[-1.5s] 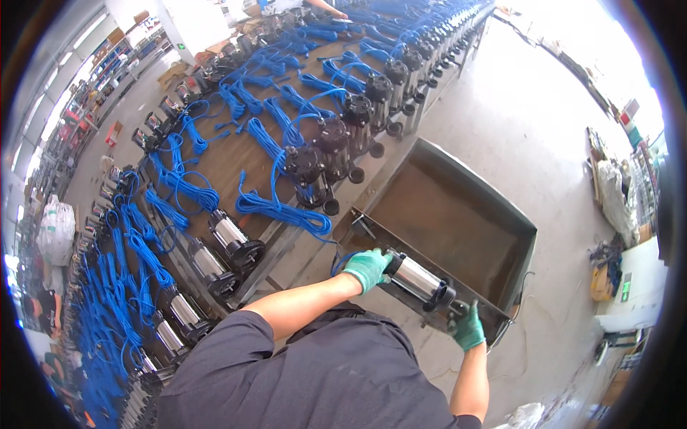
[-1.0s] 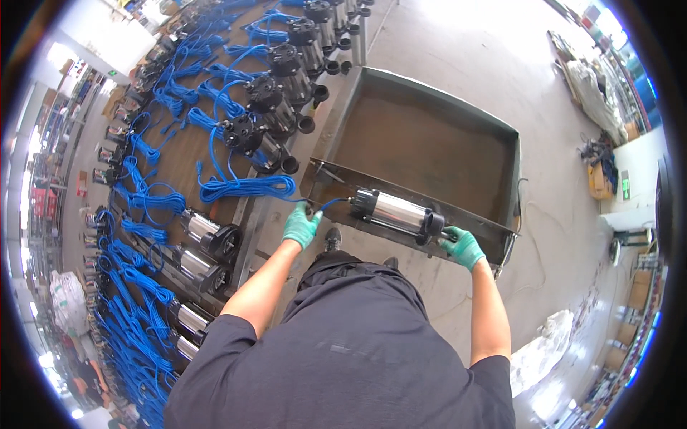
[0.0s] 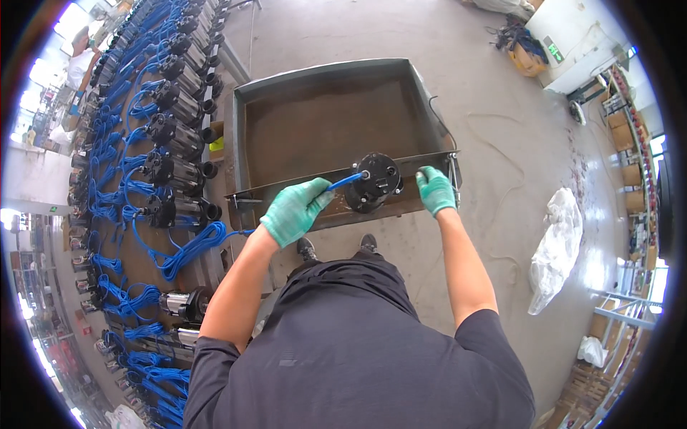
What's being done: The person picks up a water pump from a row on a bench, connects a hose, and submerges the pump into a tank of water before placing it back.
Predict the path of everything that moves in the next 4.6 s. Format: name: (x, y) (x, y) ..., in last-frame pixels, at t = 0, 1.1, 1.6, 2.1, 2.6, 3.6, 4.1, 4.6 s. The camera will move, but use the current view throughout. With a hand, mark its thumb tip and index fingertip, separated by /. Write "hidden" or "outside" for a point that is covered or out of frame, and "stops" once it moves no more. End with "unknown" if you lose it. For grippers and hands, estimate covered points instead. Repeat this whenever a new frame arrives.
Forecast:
steel water pump with blue cable: (372, 182) (307, 207) (369, 186) (381, 182) (347, 189) (164, 279) (191, 264) (178, 269)
left hand: (329, 194)/(328, 189) (236, 217)/(243, 223) (308, 188)/(307, 188) (252, 221)/(252, 222) (222, 225)/(227, 229) (79, 318)/(79, 317) (145, 262)/(142, 267) (148, 215)/(146, 209)
right hand: (421, 173)/(424, 170) (337, 197)/(346, 183) (392, 187)/(392, 180) (396, 190)/(393, 180) (386, 185)/(374, 170) (186, 265)/(193, 263) (246, 220)/(249, 218) (335, 202)/(335, 204)

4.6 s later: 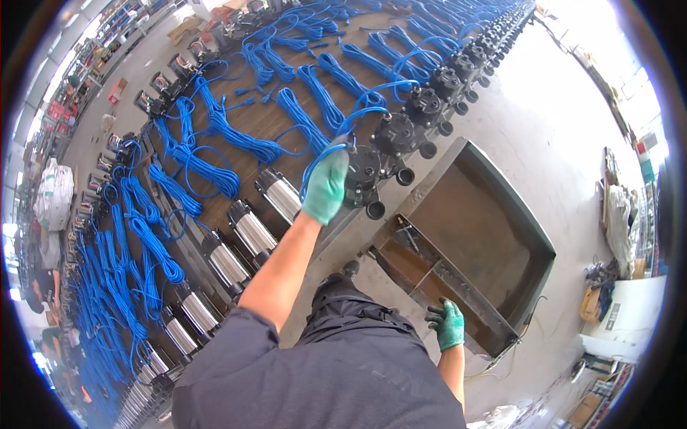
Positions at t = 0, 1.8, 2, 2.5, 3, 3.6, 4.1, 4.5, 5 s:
steel water pump with blue cable: (361, 175) (432, 288) (428, 282) stops
metal T-handle fitting: (508, 347) (508, 347) (508, 347) (497, 344) (472, 325) stops
left hand: (352, 156)/(350, 145) (406, 265)/(401, 258) (411, 276)/(406, 258) (416, 283)/(409, 257) (418, 284)/(410, 258) stops
right hand: (449, 300)/(442, 297) (473, 326)/(485, 320) (481, 343)/(488, 346) (495, 347)/(493, 347) (468, 324)/(467, 320) (472, 315)/(466, 315) (479, 315)/(465, 316) stops

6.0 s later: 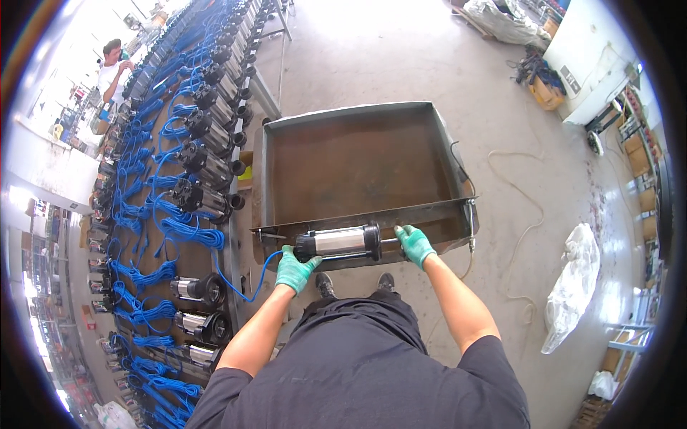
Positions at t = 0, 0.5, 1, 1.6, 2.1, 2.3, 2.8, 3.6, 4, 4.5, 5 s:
steel water pump with blue cable: (338, 242) (339, 243) (338, 242) (335, 243) (337, 242) (337, 243) (338, 243) (337, 244) (349, 242) stops
metal T-handle fitting: (270, 235) (270, 235) (270, 235) (270, 235) (270, 235) (270, 235) (270, 235) (270, 235) (270, 235) (278, 234) (286, 233)
air gun with hose: (472, 225) (472, 225) (472, 225) (470, 214) (438, 254) (424, 258) (420, 259) (475, 227) (469, 228) stops
left hand: (320, 259)/(299, 248) (321, 257)/(299, 247) (318, 258)/(295, 246) (315, 257)/(292, 249) (316, 255)/(291, 246) (316, 256)/(289, 246) (317, 256)/(289, 246) (318, 256)/(292, 246) (293, 243)/(284, 241) (271, 226)/(270, 232) (275, 233)/(278, 235)
right hand: (397, 229)/(395, 236) (396, 242)/(405, 249) (397, 229)/(398, 244) (461, 220)/(475, 218) (429, 226)/(423, 229) (418, 231)/(412, 234) (415, 230)/(410, 235) (474, 210)/(475, 206) (461, 191)/(468, 191) (371, 211)/(374, 209) (373, 211)/(375, 209)

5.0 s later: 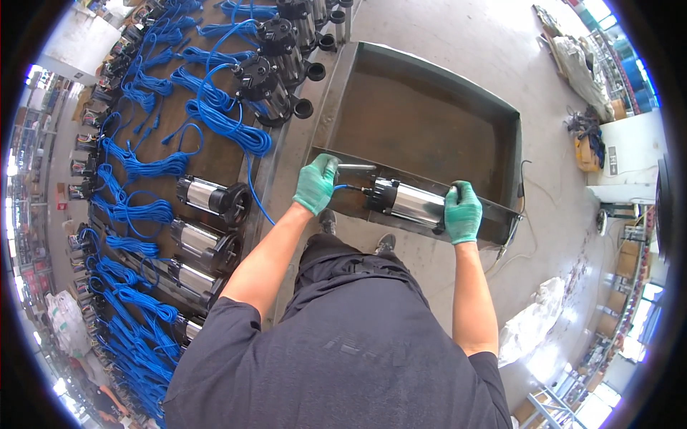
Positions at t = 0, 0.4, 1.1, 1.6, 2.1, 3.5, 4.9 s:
steel water pump with blue cable: (414, 204) (416, 204) (414, 204) (415, 203) (414, 205) (403, 203) (398, 201)
metal T-handle fitting: (352, 167) (346, 185) (346, 185) (346, 184) (350, 189) (344, 186) (336, 184)
left hand: (337, 162)/(338, 164) (331, 175)/(337, 178) (336, 174)/(342, 179) (331, 187)/(337, 167) (338, 178)/(345, 177) (338, 173)/(336, 180) (331, 193)/(326, 187)

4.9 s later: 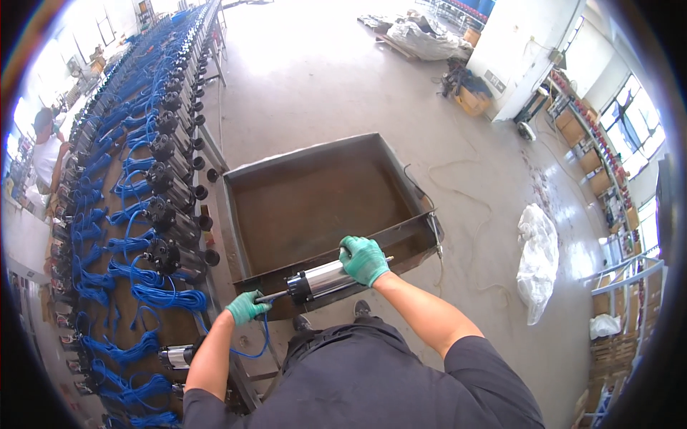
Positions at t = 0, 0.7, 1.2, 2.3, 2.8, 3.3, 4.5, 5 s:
air gun with hose: (436, 234) (436, 234) (436, 232) (254, 329) (253, 320) (252, 320) (441, 240) (437, 229)
left hand: (271, 307)/(267, 304) (271, 298)/(268, 287) (249, 312)/(236, 299) (228, 299)/(240, 307) (246, 289)/(254, 299) (250, 289)/(258, 300) (326, 276)/(330, 276) (277, 334)/(260, 330)
right hand: (344, 248)/(346, 247) (346, 246)/(347, 244) (433, 239)/(440, 237) (345, 262)/(345, 255) unknown

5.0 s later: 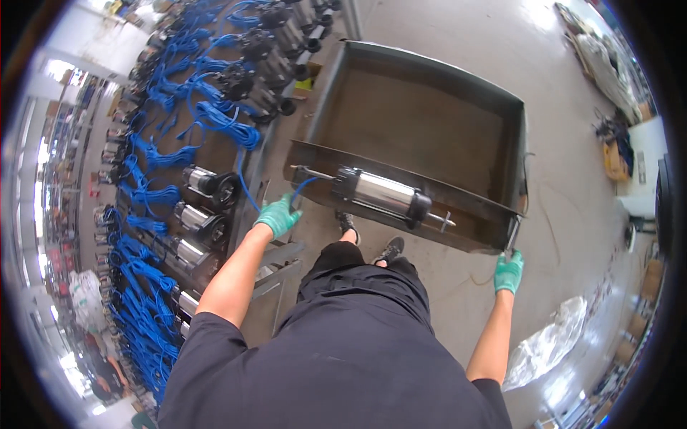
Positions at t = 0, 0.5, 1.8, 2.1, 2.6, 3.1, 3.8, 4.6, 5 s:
steel water pump with blue cable: (382, 194) (382, 191) (410, 137) (407, 137) (410, 139) (410, 140) hidden hidden (411, 143)
left hand: (300, 212)/(290, 198) (251, 176)/(237, 175) (348, 132)/(339, 143) (344, 133)/(336, 143) (341, 131)/(332, 141) (339, 131)/(329, 141) unknown
right hand: (503, 252)/(509, 251) (420, 205)/(421, 202) (439, 145)/(442, 135) (482, 169)/(483, 158) (495, 182)/(497, 184) (492, 182)/(494, 186) stops

